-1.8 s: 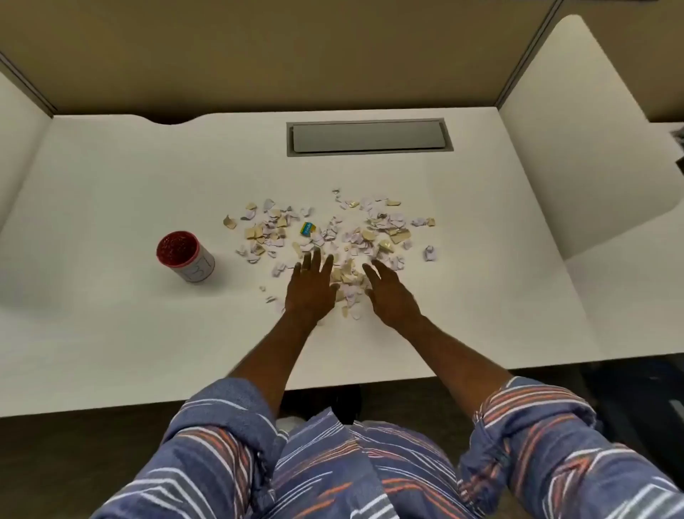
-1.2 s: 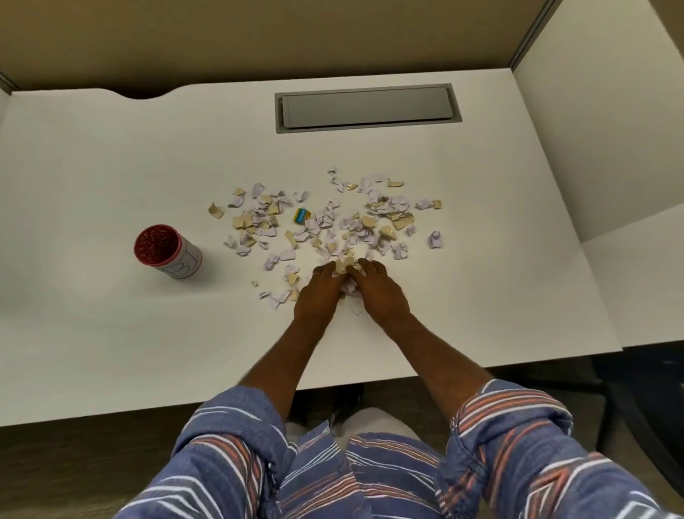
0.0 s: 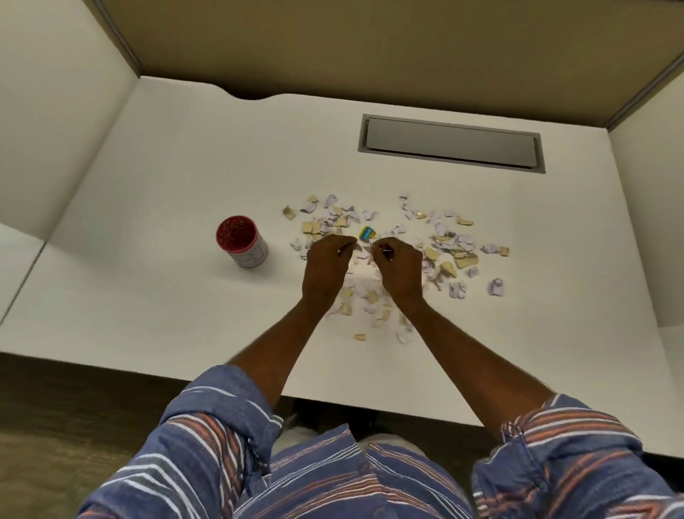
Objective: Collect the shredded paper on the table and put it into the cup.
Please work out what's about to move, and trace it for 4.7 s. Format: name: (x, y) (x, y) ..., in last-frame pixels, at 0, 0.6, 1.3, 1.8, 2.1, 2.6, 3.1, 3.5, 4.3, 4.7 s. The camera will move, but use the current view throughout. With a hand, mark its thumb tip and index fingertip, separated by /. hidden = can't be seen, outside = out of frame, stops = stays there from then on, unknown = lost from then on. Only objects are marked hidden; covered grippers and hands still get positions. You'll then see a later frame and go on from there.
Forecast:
bunch of shredded paper: (363, 247) (232, 215) (222, 214) (220, 212) (219, 214) hidden hidden hidden hidden hidden
bunch of shredded paper: hidden hidden hidden hidden hidden hidden (372, 300) (379, 298) (385, 290) (362, 250)
left hand: (351, 244)/(354, 241) (215, 223)/(219, 216) (219, 225)/(228, 220) (220, 226)/(226, 228) (216, 224)/(221, 230) (229, 214)/(235, 209) (351, 295)/(351, 255) (376, 312)/(374, 272) (366, 292)/(374, 281) (343, 250)/(351, 240)
right hand: (377, 247)/(378, 245) (243, 211)/(248, 212) (226, 220)/(228, 220) (225, 224)/(227, 219) (226, 223)/(227, 217) (256, 213)/(254, 207) (377, 278)/(377, 256) (390, 295)/(383, 263) (401, 286)/(395, 280) (372, 243)/(370, 240)

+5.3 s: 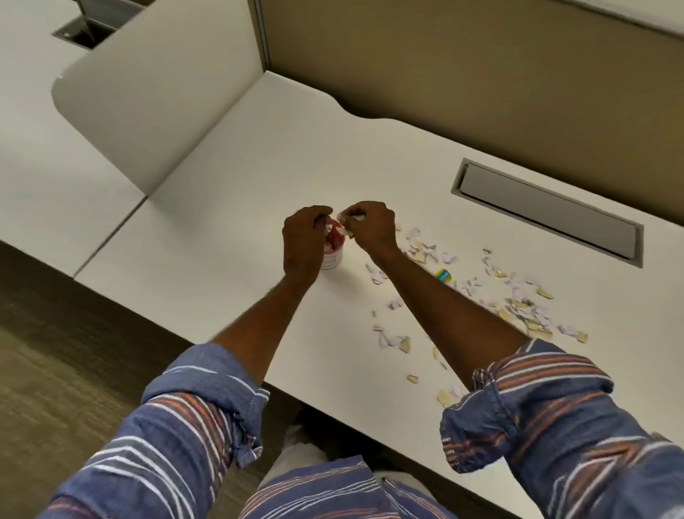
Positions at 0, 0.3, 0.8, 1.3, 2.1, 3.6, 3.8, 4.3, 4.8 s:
bunch of shredded paper: (338, 224) (327, 227) (325, 229) (323, 231) hidden hidden hidden hidden hidden
bunch of shredded paper: hidden hidden hidden hidden (412, 346) (442, 347) (443, 350) (445, 302) (345, 222)
left hand: (319, 219)/(328, 211) (314, 225)/(322, 222) (325, 227)/(320, 223) (320, 231)/(319, 216) (351, 238)/(363, 228) (428, 352)/(434, 337) (421, 349)/(431, 338) (422, 298)/(426, 293) (325, 222)/(328, 218)
right hand: (345, 219)/(345, 219) (333, 218)/(331, 221) (328, 213)/(332, 219) (330, 217)/(336, 221) (392, 250)/(389, 242) (455, 367)/(445, 338) (458, 365)/(448, 349) (452, 310)/(451, 303) (352, 229)/(350, 224)

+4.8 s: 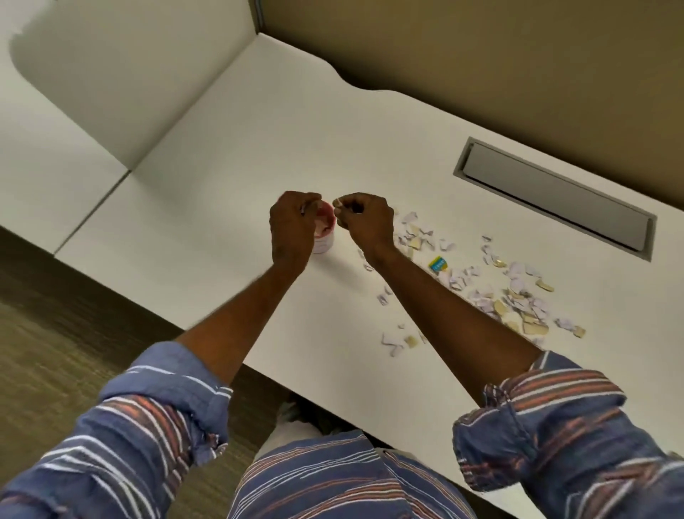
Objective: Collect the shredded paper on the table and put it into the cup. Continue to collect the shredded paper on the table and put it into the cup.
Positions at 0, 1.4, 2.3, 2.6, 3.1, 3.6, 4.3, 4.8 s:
bunch of shredded paper: (331, 205) (309, 219) hidden hidden hidden hidden hidden hidden
bunch of shredded paper: (516, 318) (516, 318) (504, 317) (486, 312) (476, 315) (481, 307) (380, 220) (315, 211)
left hand: (312, 205)/(315, 200) (305, 204)/(314, 208) (437, 358)/(430, 313) (469, 342)/(468, 303) (474, 329)/(482, 313) (472, 303)/(476, 298) (361, 226)/(363, 219) (299, 216)/(308, 226)
right hand: (340, 213)/(338, 207) (330, 210)/(330, 211) (494, 342)/(523, 314) (496, 334)/(492, 297) (489, 326)/(485, 311) (502, 312)/(501, 307) (398, 231)/(394, 227) (326, 215)/(319, 217)

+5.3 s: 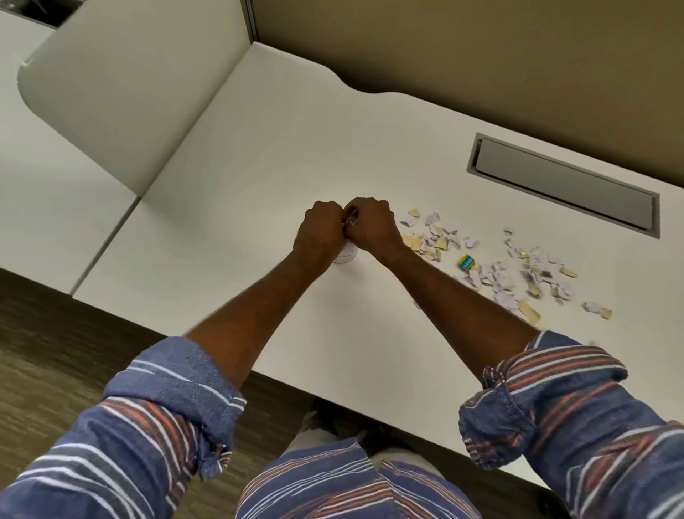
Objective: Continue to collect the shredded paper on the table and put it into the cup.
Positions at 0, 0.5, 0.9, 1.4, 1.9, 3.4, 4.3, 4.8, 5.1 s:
bunch of shredded paper: (349, 219) (344, 222) (342, 230) (341, 232) hidden hidden hidden hidden hidden
bunch of shredded paper: hidden hidden (518, 285) (518, 285) (518, 285) (523, 278) (530, 262) (396, 211) (357, 213)
left hand: (341, 236)/(339, 233) (340, 227)/(339, 228) (339, 219)/(343, 217) (339, 227)/(345, 223) (378, 213)/(384, 205) (514, 296)/(515, 278) (514, 256)/(514, 250) (376, 212)/(381, 206) (353, 226)/(351, 223)
right hand: (347, 227)/(346, 219) (353, 214)/(352, 207) (349, 262)/(345, 241) (357, 227)/(347, 223) (410, 237)/(412, 229) (522, 291)/(524, 272) (531, 264)/(529, 263) (401, 211)/(399, 212) (358, 205)/(359, 215)

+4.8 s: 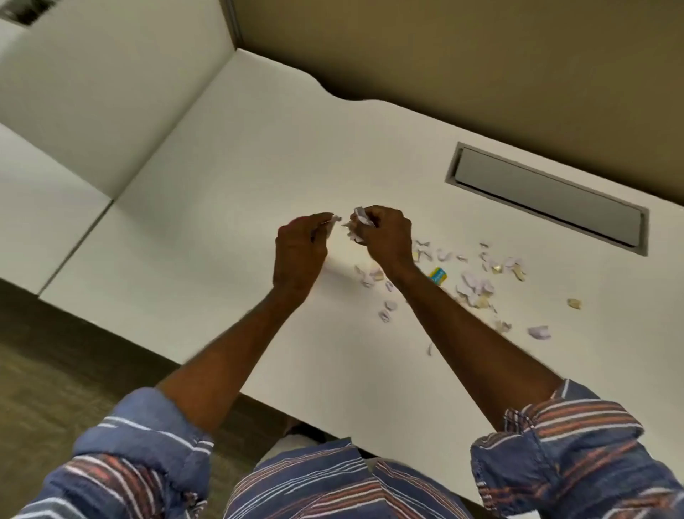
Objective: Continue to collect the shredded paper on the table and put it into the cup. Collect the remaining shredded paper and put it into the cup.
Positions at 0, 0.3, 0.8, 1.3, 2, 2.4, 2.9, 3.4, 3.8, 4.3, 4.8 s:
bunch of shredded paper: (352, 222) (315, 222) (306, 222) (298, 228) (312, 236) (298, 234) stops
bunch of shredded paper: hidden hidden hidden hidden hidden hidden (477, 315) (483, 315) (494, 311) (492, 310) (493, 284)
left hand: (327, 223)/(334, 216) (308, 236)/(309, 232) (310, 237)/(304, 236) (291, 234)/(291, 230) (311, 237)/(310, 226) (348, 232)/(357, 224) (438, 371)/(442, 339) (460, 333)/(480, 317) (486, 315)/(500, 292) (489, 312)/(492, 303) (482, 283)/(488, 278)
right hand: (357, 222)/(356, 223) (314, 215)/(315, 224) (302, 210)/(309, 225) (289, 235)/(297, 227) (337, 223)/(333, 216) (463, 276)/(463, 271) (490, 352)/(532, 343) (512, 342)/(507, 324) (518, 325)/(545, 310) (505, 324)/(502, 310) (515, 289)/(509, 284)

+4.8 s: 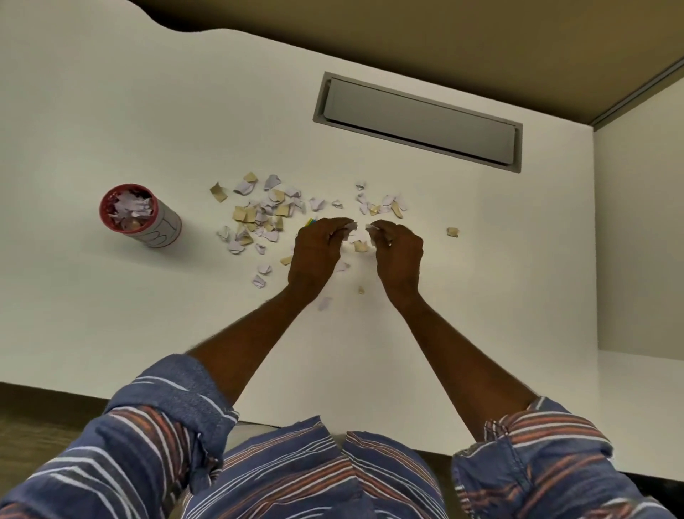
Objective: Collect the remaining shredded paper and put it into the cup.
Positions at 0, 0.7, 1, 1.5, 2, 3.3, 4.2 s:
bunch of shredded paper: (360, 228) (129, 185) (125, 201) (110, 190) (111, 197) (139, 202) hidden
left hand: (343, 229)/(350, 222) (116, 189)/(113, 176) (107, 202)/(114, 189) (113, 205)/(92, 167) (112, 212)/(96, 174) (131, 200)/(131, 206) (122, 176)/(135, 170)
right hand: (378, 229)/(375, 225) (142, 179)/(140, 184) (135, 193)/(135, 198) (106, 189)/(109, 190) (101, 199)/(105, 182) (133, 179)/(131, 179) (260, 233)/(263, 206)

